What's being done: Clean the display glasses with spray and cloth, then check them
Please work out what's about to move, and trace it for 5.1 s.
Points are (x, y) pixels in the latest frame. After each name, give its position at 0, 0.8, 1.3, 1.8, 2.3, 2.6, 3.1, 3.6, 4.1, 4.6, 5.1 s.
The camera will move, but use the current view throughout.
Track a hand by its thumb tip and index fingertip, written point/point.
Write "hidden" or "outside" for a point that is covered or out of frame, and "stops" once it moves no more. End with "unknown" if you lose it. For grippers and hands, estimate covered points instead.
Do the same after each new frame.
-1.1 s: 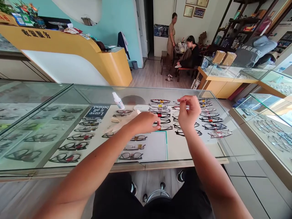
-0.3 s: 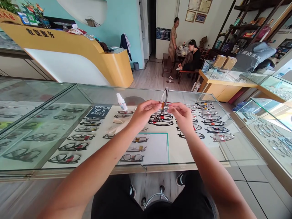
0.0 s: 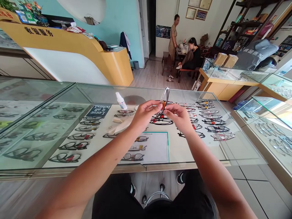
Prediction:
thin-framed glasses with orange tag: (163, 104) (160, 99) (162, 101) (167, 103) (167, 103) (164, 100) (143, 82) (166, 100) (172, 98) (183, 94) (180, 94)
small white spray bottle: (121, 102) (121, 102) (121, 102) (121, 102) (121, 102) (121, 102) (121, 102) (121, 102) (121, 102) (122, 100) (133, 96)
left hand: (163, 105)/(162, 104) (157, 100)/(155, 102) (160, 103)/(157, 105) (165, 108)/(161, 108) (164, 108)/(162, 108) (163, 105)/(159, 106) (146, 91)/(143, 95) (165, 108)/(160, 108) (143, 92)/(142, 96) (131, 104)/(121, 94) (138, 94)/(136, 95)
right hand: (163, 111)/(164, 111) (178, 102)/(177, 100) (178, 105)/(181, 97) (167, 112)/(163, 100) (168, 110)/(166, 104) (166, 112)/(167, 102) (170, 108)/(169, 108) (160, 116)/(158, 108) (166, 111)/(163, 107) (176, 104)/(173, 102) (174, 105)/(171, 103)

